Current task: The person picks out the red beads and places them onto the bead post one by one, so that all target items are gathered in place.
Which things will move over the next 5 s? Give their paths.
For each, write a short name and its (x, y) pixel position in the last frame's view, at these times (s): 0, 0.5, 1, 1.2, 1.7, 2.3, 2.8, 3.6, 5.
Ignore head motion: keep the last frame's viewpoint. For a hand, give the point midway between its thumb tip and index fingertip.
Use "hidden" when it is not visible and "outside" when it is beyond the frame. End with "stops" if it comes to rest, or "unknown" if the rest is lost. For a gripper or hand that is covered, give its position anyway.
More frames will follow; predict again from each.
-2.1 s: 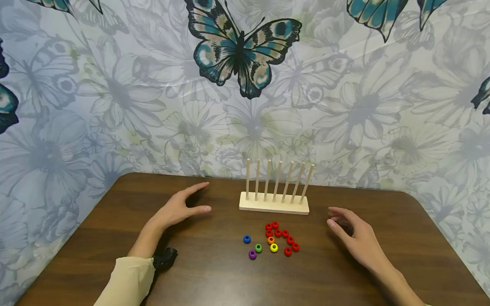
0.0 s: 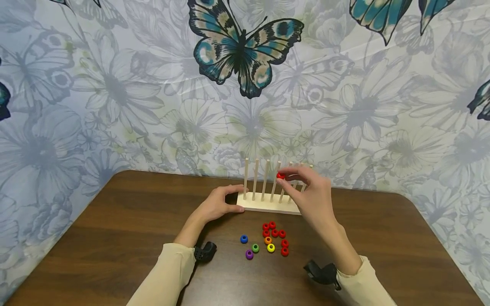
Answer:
red bead: (281, 176) (258, 153) (256, 159) (254, 198) stops
red bead: (272, 225) (272, 225) (272, 225) (272, 225) (272, 225) (272, 225) (272, 225) (275, 212) (258, 156)
right hand: (272, 177) (249, 154) (248, 159) (250, 159) (272, 169) (279, 195) (266, 220) (267, 213) (248, 158)

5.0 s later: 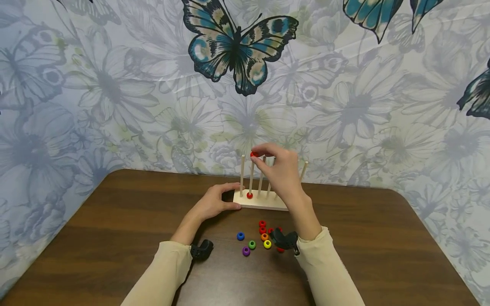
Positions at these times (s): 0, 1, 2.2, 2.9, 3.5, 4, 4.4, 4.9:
red bead: (254, 154) (250, 193) stops
red bead: (279, 231) (279, 231) (279, 229) (279, 213) (267, 172) (256, 149) (254, 155) (250, 190)
right hand: (244, 155) (270, 173) (272, 227) (272, 215) (261, 175) (249, 151) (247, 155) (253, 154)

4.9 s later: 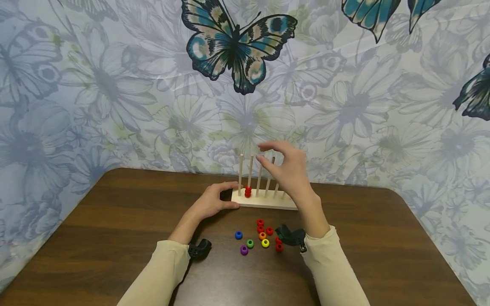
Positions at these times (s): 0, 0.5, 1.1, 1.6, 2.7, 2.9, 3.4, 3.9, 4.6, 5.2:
red bead: (260, 223) (260, 223) (260, 223) (260, 223) (262, 187) (261, 169) (254, 149) (252, 156) (249, 185) (249, 185)
right hand: (252, 153) (272, 166) (268, 186) (253, 216) (255, 189) (254, 172) (247, 150) (244, 154) (279, 167) (289, 187)

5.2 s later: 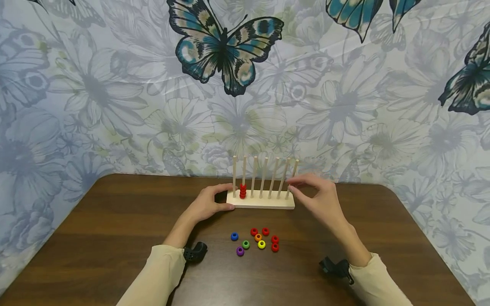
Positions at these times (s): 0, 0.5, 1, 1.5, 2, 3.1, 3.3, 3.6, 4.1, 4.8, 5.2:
red bead: (266, 231) (266, 231) (265, 232) (269, 216) (259, 184) (245, 157) (243, 182) stops
right hand: (282, 187) (259, 222) (257, 234) (260, 216) (250, 187) (236, 158) (237, 157) (244, 158) (258, 179) (247, 220) (246, 233)

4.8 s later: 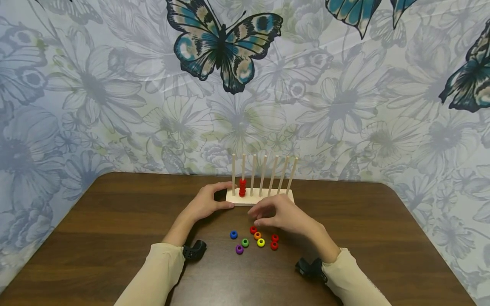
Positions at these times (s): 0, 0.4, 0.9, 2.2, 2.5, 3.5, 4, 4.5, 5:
red bead: (253, 229) (253, 230) (254, 220) (246, 152) (244, 154) (243, 178) stops
right hand: (246, 219) (245, 231) (247, 219) (239, 152) (237, 155) (273, 179) (279, 203) (267, 234) (266, 238)

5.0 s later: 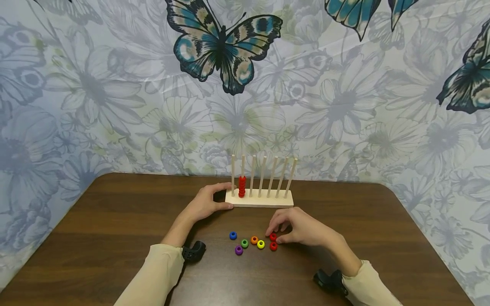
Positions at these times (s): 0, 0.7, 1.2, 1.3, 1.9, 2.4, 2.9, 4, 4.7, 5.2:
red bead: (273, 237) (272, 201) (259, 165) (256, 160) (244, 154) (243, 174) stops
red bead: (273, 247) (273, 247) (273, 247) (273, 247) (273, 247) (273, 247) (273, 247) (273, 247) (272, 243) (271, 213)
right hand: (265, 238) (263, 204) (251, 168) (247, 162) (235, 156) (237, 157) (259, 178) (268, 232) (264, 243) (264, 214)

